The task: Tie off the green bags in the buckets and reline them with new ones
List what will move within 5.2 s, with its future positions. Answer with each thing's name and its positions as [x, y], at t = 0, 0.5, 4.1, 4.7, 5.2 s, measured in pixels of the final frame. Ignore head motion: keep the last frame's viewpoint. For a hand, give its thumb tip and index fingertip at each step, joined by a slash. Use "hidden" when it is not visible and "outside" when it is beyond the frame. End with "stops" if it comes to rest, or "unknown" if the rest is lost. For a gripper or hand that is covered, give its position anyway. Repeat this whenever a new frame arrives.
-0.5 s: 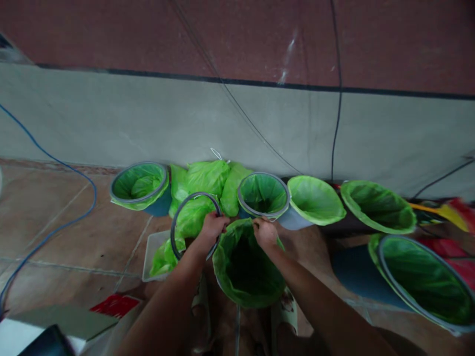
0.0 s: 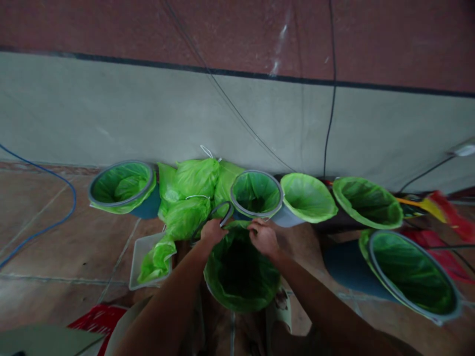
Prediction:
gray plastic bucket rim ring: [212, 222] [199, 217] [268, 192] stops
bucket lined with green bag: [242, 267] [241, 265] [231, 271] stops
left hand: [227, 231]/[225, 226] [219, 208]/[209, 209] [231, 229]/[232, 227] [223, 220]/[224, 217] unknown
right hand: [252, 229]/[248, 228] [251, 217]/[251, 207] [249, 233]/[246, 228] [261, 235]/[264, 229] unknown

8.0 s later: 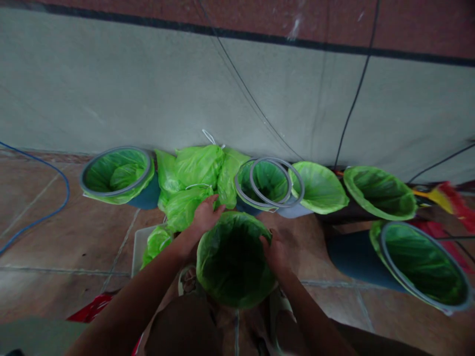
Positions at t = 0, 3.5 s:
gray plastic bucket rim ring: [277, 182] [239, 259]
left hand: [223, 205]/[219, 196] [209, 238]/[212, 238]
right hand: [266, 235]/[270, 230] [278, 258]/[275, 259]

